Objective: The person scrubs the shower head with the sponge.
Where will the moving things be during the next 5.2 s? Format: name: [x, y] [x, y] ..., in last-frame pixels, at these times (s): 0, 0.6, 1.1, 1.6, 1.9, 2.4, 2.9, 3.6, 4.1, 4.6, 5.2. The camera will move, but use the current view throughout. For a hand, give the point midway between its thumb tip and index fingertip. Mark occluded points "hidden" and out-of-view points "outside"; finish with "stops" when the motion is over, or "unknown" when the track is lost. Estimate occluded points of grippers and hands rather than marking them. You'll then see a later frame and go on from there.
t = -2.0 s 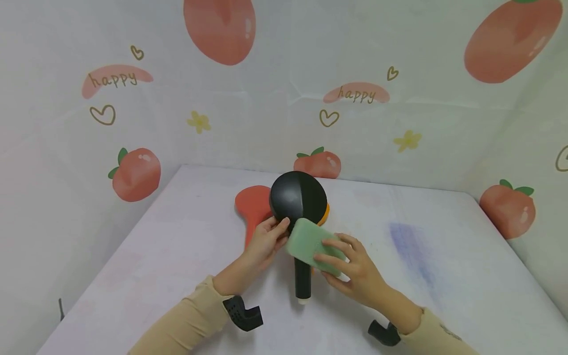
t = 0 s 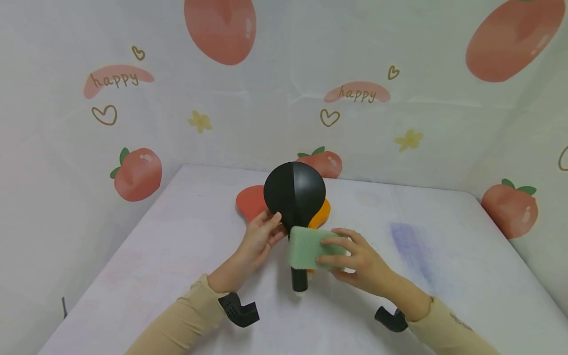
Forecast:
black shower head: [296, 212] [290, 205] [290, 202] [284, 194] [281, 192] [277, 185] [270, 185] [262, 189] [267, 191] [275, 195] [308, 214]
green sponge: [316, 248] [318, 264] [320, 241] [318, 248] [320, 252] [316, 253] [331, 236] [334, 233] [351, 220] [362, 209] [375, 209]
left hand: [279, 211] [273, 204] [272, 204] [267, 196] [264, 193] [259, 188] [251, 189] [250, 191] [257, 197] [265, 199] [295, 215]
right hand: [322, 269] [323, 286] [322, 261] [320, 269] [324, 266] [323, 251] [333, 250] [332, 249] [350, 230] [362, 218] [375, 217]

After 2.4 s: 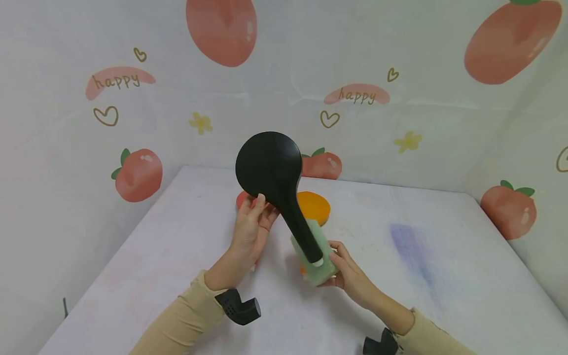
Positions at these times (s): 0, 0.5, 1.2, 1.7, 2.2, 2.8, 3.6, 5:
black shower head: [278, 185] [270, 186] [263, 190] [267, 191] [276, 195] [308, 215] [338, 227] [362, 231]
green sponge: [316, 253] [331, 236] [334, 233] [351, 220] [362, 209] [374, 210] [392, 215] [402, 224]
left hand: [260, 189] [252, 190] [251, 191] [258, 197] [266, 200] [295, 215] [325, 221] [346, 222]
right hand: [323, 251] [333, 250] [332, 249] [349, 231] [362, 219] [375, 217] [394, 221] [403, 230]

